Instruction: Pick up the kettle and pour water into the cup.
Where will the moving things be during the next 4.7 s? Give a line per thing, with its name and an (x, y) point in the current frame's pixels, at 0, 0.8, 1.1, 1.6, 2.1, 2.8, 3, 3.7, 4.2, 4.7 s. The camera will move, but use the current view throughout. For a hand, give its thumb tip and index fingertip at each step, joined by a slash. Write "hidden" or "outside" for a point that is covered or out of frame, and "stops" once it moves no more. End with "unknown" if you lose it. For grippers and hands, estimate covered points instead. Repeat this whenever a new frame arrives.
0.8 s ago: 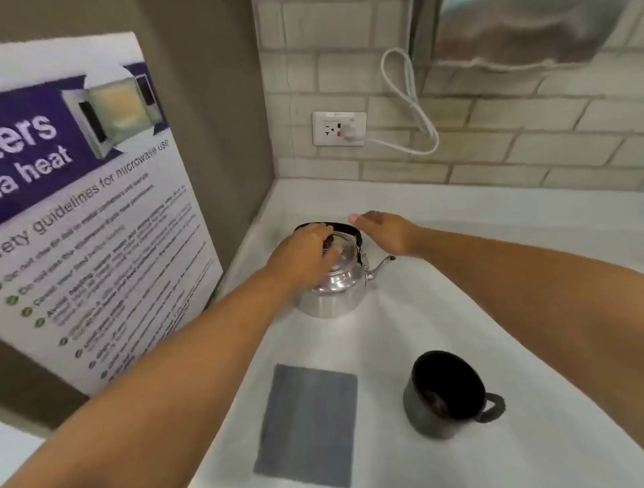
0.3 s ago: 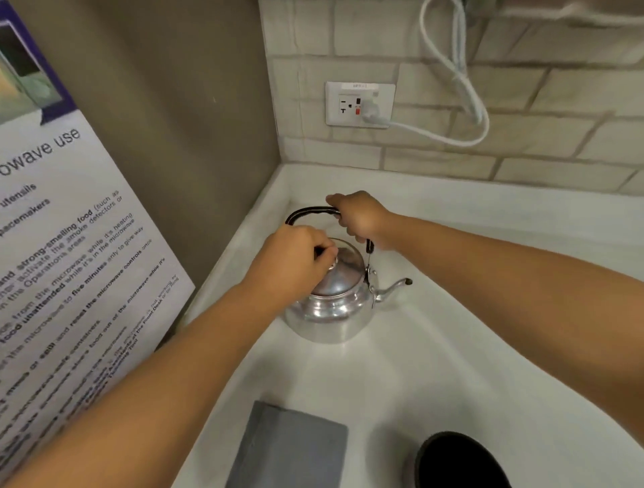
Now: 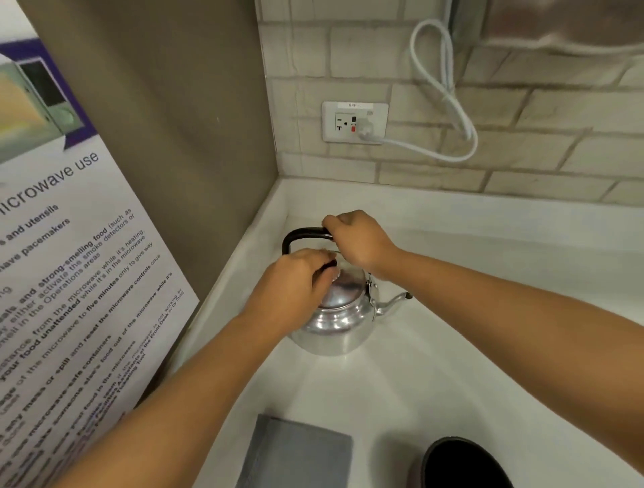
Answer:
silver kettle with black handle: (329, 309) (285, 412) (269, 449) outside outside outside outside outside outside (324, 467)
left hand: (334, 264)/(338, 253) (237, 235)/(239, 298) (228, 281)/(216, 342) (264, 324)/(237, 380) (310, 334)/(275, 417) (385, 314)/(333, 393) (400, 307)/(341, 388) (439, 294)/(366, 369) (338, 314)/(303, 394) (278, 289)/(256, 341)
right hand: (327, 220)/(346, 236) (310, 242)/(332, 296) (476, 351)/(455, 372) (504, 436)/outside (501, 421)/outside (500, 419)/(533, 485) (500, 421)/(534, 485) (501, 421)/outside (500, 422)/(536, 487) (496, 424)/(522, 486)

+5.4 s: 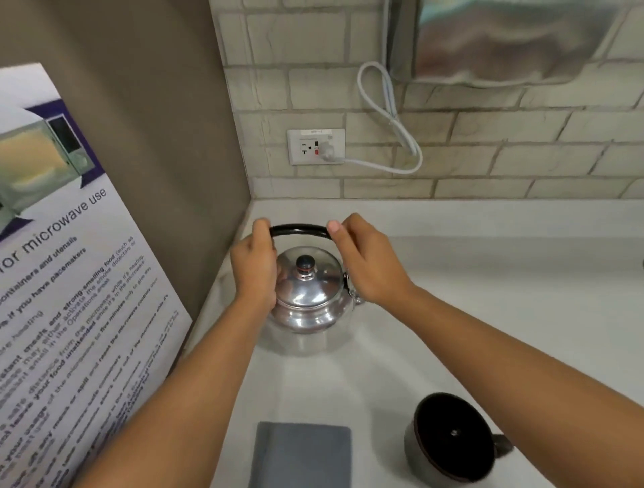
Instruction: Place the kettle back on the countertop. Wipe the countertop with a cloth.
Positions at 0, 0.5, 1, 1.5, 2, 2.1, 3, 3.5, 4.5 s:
gray cloth: (302, 461) (302, 461) (302, 461) (302, 461) (310, 474) (292, 461) (327, 374) outside (445, 359)
left hand: (267, 221)/(267, 248) (266, 228)/(268, 261) (284, 238)/(270, 269) (276, 231)/(257, 243) (333, 430)/(320, 437) (336, 462)/(324, 449) (375, 402)/(366, 364) outside (348, 429)/(342, 407)
right hand: (332, 223)/(343, 248) (317, 238)/(332, 254) (320, 241)/(334, 265) (330, 230)/(345, 244) (479, 366)/(470, 370) (497, 403)/(481, 397) (498, 462)/(485, 416) (546, 485)/(526, 439) (451, 416)/(424, 378)

